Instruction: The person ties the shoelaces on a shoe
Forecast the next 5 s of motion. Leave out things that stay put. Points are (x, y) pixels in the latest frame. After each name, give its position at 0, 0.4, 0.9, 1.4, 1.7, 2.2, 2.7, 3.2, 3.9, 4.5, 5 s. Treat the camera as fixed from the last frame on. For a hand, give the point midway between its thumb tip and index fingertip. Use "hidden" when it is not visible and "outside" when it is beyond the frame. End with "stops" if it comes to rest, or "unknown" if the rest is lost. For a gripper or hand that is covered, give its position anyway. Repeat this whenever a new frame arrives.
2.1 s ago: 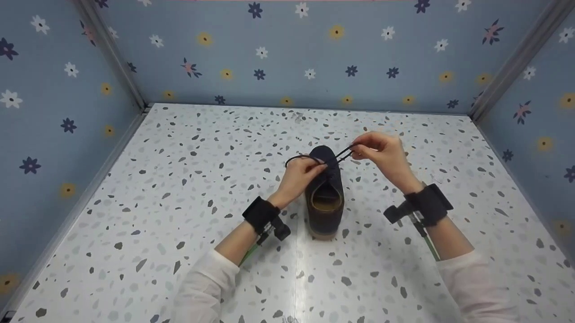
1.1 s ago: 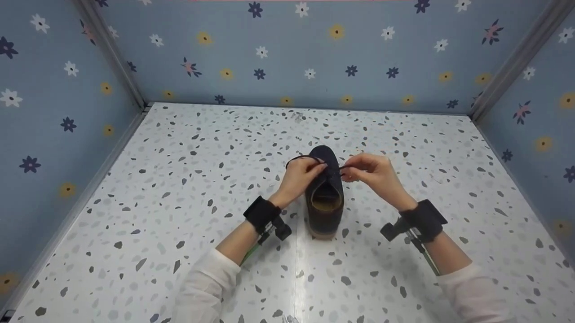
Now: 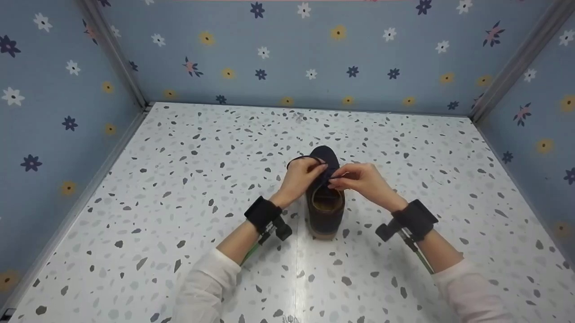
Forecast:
left hand: (319, 162) (318, 162) (316, 161) (315, 162) (315, 161) (316, 163) (314, 167) (314, 176) (315, 179) (315, 176) (313, 172)
right hand: (329, 176) (324, 176) (319, 173) (321, 173) (320, 174) (339, 165) (330, 160) (320, 167) (318, 174) (320, 162) (339, 159)

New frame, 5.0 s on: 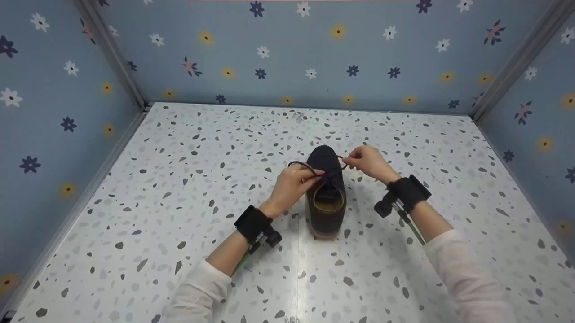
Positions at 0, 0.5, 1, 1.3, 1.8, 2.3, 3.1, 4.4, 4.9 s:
right hand: (340, 159) (359, 167) (345, 165) (338, 171) (338, 175) (346, 171) (366, 159) (368, 160) (371, 162)

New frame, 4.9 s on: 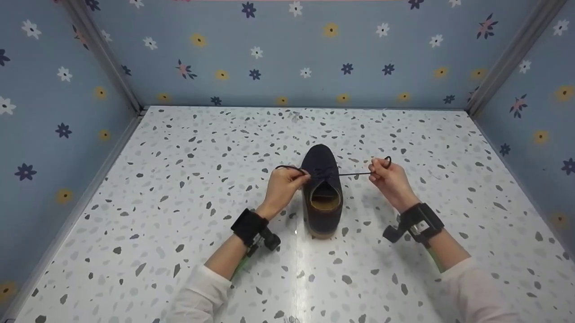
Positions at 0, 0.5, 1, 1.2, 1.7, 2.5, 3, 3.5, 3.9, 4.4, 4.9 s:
dark shoelace: (330, 175) (329, 176) (329, 177) (329, 177) (330, 177) (332, 172) (330, 171) (332, 164) (328, 156) (314, 150) (299, 155)
left hand: (302, 172) (300, 173) (298, 174) (297, 174) (298, 173) (315, 161) (307, 165) (305, 166) (305, 159) (307, 162) (306, 166)
right hand: (368, 160) (370, 162) (372, 164) (372, 164) (372, 164) (362, 148) (351, 140) (342, 130) (323, 123) (295, 126) (280, 140)

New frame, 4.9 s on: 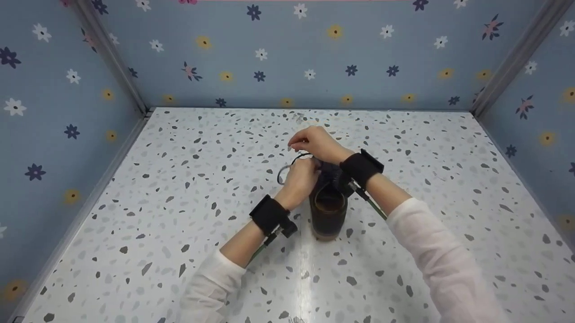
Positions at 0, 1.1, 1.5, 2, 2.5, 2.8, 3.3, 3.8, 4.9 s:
dark shoelace: (304, 156) (324, 165) (321, 163) (319, 164) (319, 168) (318, 168) (315, 170) (316, 176) (322, 181)
left hand: (311, 167) (314, 164) (315, 165) (306, 159) (300, 167) (301, 165) (299, 168) (306, 178) (336, 197)
right hand: (285, 141) (324, 163) (318, 164) (318, 159) (320, 157) (321, 155) stops

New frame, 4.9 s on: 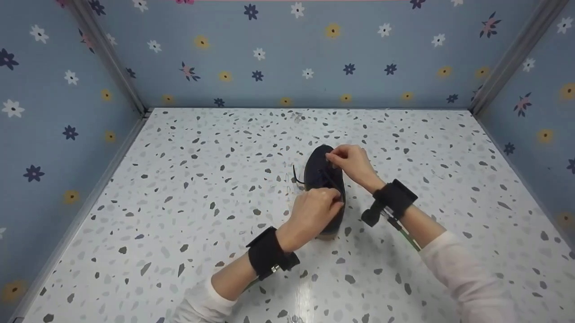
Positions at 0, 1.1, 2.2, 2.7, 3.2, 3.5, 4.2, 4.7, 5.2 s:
dark shoelace: (320, 180) (340, 186) (346, 193) stops
left hand: (334, 196) (359, 232) (313, 164) stops
right hand: (322, 152) (324, 155) (323, 155) (322, 154) (323, 154) (325, 151) (339, 148) (339, 167) (336, 184)

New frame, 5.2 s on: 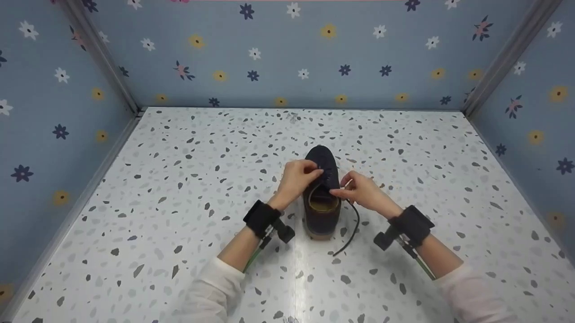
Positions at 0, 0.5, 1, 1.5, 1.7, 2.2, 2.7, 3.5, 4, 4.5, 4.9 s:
right hand: (332, 184) (334, 177) (332, 170) (325, 168) (324, 170) (320, 169) (318, 169) (324, 163) (321, 168) (321, 166) (322, 161)

